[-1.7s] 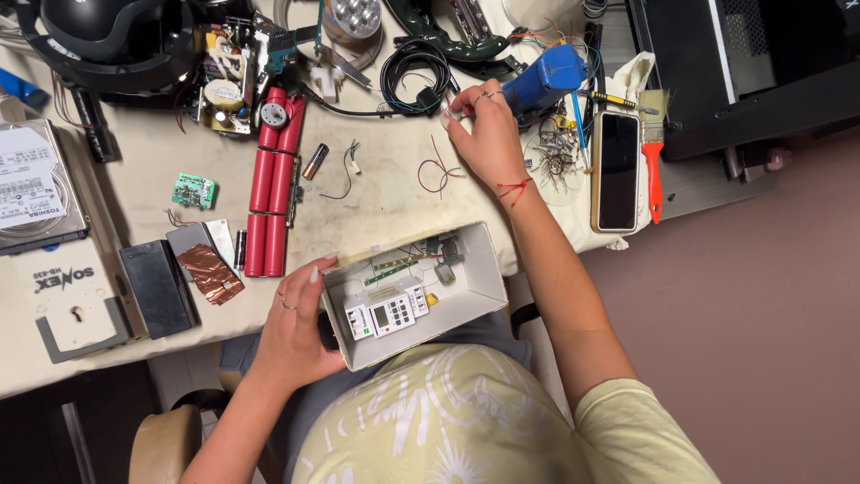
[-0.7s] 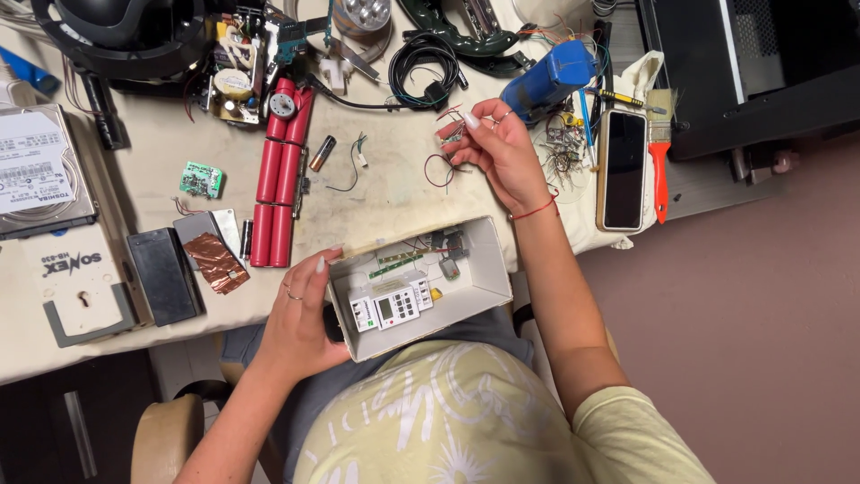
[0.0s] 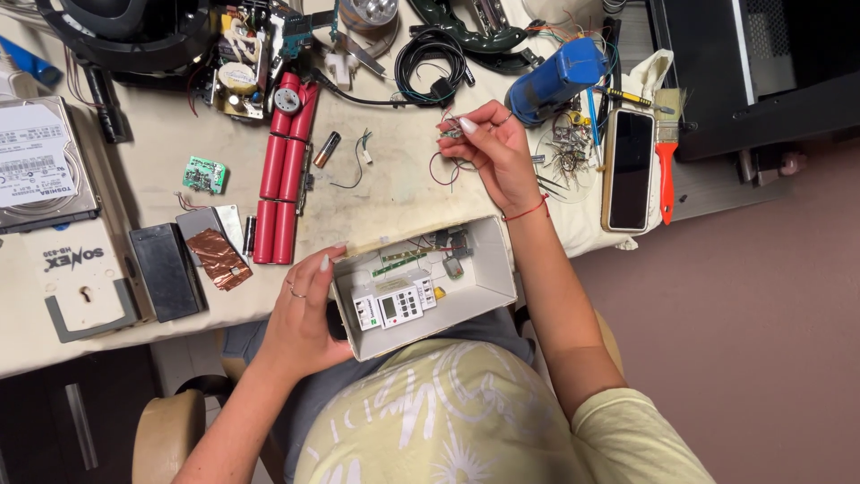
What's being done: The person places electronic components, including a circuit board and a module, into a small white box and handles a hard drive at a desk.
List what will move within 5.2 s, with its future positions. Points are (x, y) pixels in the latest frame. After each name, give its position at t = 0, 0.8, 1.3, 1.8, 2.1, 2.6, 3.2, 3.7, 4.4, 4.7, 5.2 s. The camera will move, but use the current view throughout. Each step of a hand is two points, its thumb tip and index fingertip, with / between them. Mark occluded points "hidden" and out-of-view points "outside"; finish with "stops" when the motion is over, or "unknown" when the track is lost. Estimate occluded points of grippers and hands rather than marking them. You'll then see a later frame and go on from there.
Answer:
small bunch of metal component leads: (454, 132) (456, 130) (465, 131) (463, 128) (468, 132) (472, 131) (476, 126) stops
right hand: (469, 125)/(469, 121) (465, 132)/(473, 123) (466, 133)/(484, 125) (470, 125)/(479, 124) (475, 123)/(484, 126) (482, 117)/(485, 126) (497, 107)/(485, 121) (499, 105)/(477, 112) (502, 104)/(470, 101) (503, 104)/(478, 102) (504, 103)/(469, 98)

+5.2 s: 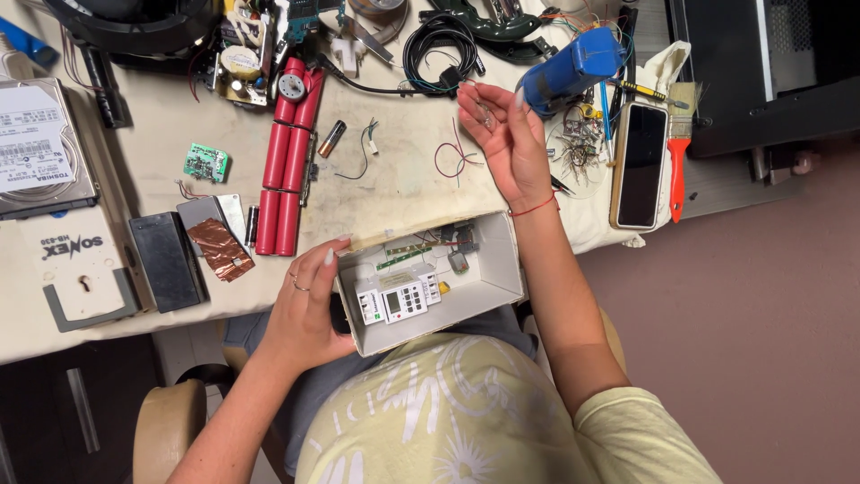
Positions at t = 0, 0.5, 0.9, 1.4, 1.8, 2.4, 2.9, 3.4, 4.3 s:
small bunch of metal component leads: (486, 116) (479, 118) (477, 125) (469, 144) (469, 144) (470, 140) (480, 125) (495, 140) (604, 148)
right hand: (517, 96)/(480, 90) (490, 112)/(502, 63) (486, 122)/(500, 71) (501, 121)/(505, 74) (478, 143)/(472, 112) (480, 145)/(477, 136) (480, 137)/(481, 101) (489, 152)/(497, 126) (602, 154)/(616, 144)

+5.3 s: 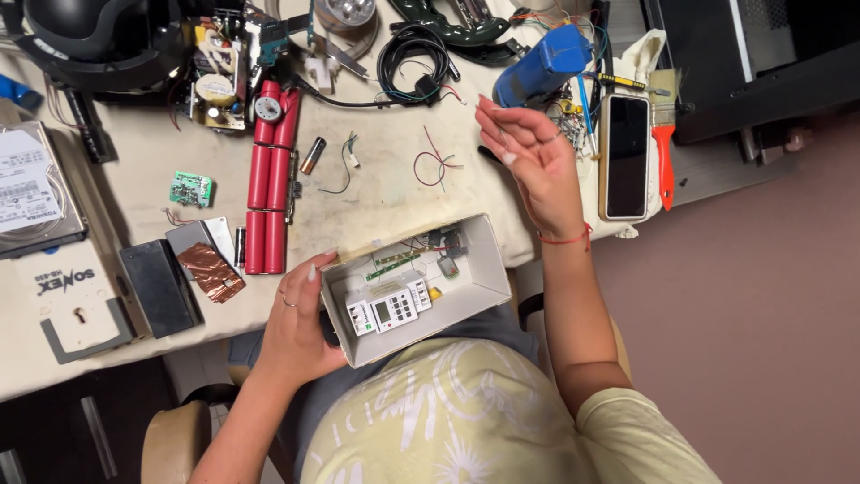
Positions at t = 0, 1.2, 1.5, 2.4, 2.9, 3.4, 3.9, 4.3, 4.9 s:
coiled black cable: (413, 67) (426, 101) (431, 101) (440, 102) stops
red battery pack: (270, 179) (270, 179) (270, 179) (270, 179) (268, 192) (274, 214) (267, 218) stops
teal circuit board with ribbon cables: (279, 38) (279, 38) (279, 38) (279, 38) (279, 38) (279, 38) (279, 38) (286, 38) (315, 87)
left hand: (379, 330)/(317, 264) (377, 331)/(312, 275) (378, 331)/(313, 275) (370, 328)/(311, 280) (377, 334)/(316, 274) (371, 340)/(317, 271) (367, 344)/(314, 274) (374, 338)/(308, 279) (376, 340)/(309, 284)
right hand: (497, 155)/(497, 116) (412, 91)/(413, 87) (384, 95)/(380, 86) (315, 98)/(284, 80) (297, 89)/(297, 88) (295, 97)/(306, 109) (293, 75)/(277, 29) (315, 52)/(297, 40) (320, 81)/(295, 72)

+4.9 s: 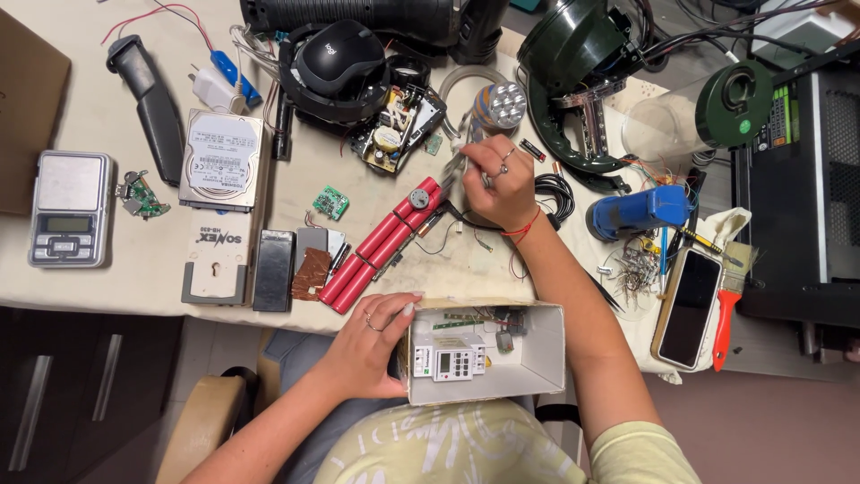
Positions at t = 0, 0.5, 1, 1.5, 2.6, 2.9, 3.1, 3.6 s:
black ring-shaped part: (408, 70) (408, 70) (408, 70) (431, 72) (493, 321) (445, 331) (435, 335) (429, 330)
left hand: (435, 382)/(414, 311) (424, 394)/(415, 303) (419, 397)/(410, 306) (426, 385)/(410, 306) (428, 390)/(412, 295) (431, 389)/(412, 294) (426, 394)/(415, 296) (421, 373)/(411, 305)
right hand: (477, 159)/(464, 148) (484, 140)/(468, 124) (485, 116)/(466, 103) (429, 91)/(416, 71) (508, 345)/(501, 341) (463, 343)/(446, 327) (450, 356)/(431, 327) (566, 323)/(562, 302)

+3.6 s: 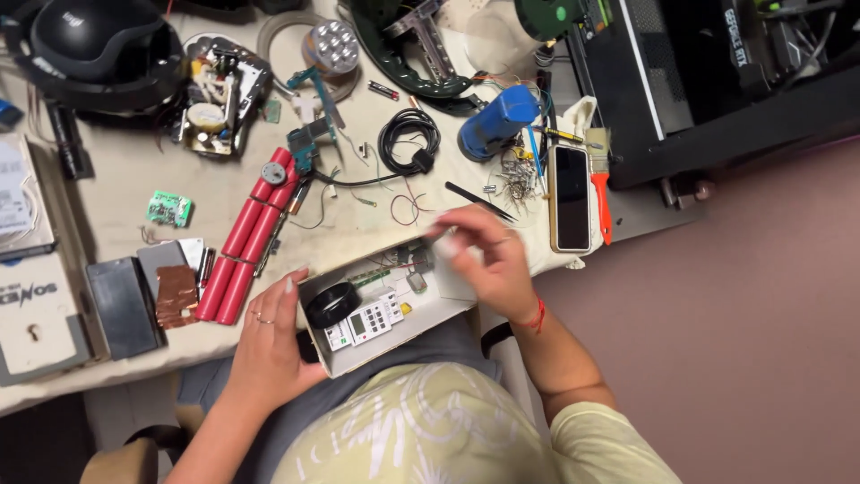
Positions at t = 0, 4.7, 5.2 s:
flat metal and black drive casing: hidden (670, 218) (631, 205)
tiny green component: hidden (644, 227) (601, 234)
right hand: (450, 244)/(441, 225) (674, 228)/(672, 233) (645, 211)/(628, 198)

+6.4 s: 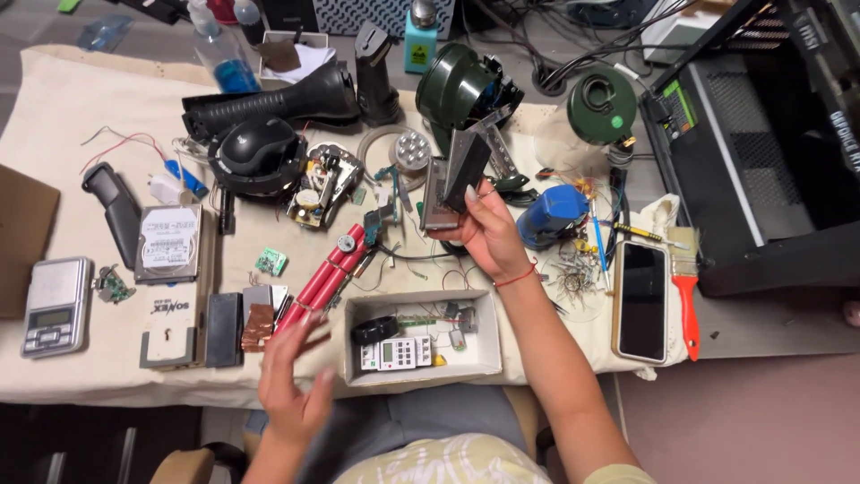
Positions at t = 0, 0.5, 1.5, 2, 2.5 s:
flat metal and black drive casing: (456, 179) (441, 191) (486, 184) (482, 196) (461, 196)
tiny green component: (421, 208) (410, 224) (398, 217) (272, 224) (265, 231)
left hand: (326, 365)/(310, 320) (419, 234)/(411, 214) (406, 227)/(406, 212) (279, 229)/(278, 214) (275, 233)/(266, 223)
right hand: (467, 194)/(456, 173) (458, 198)/(445, 182) (490, 195)/(469, 193) (480, 213)/(462, 197) (461, 209)/(437, 195)

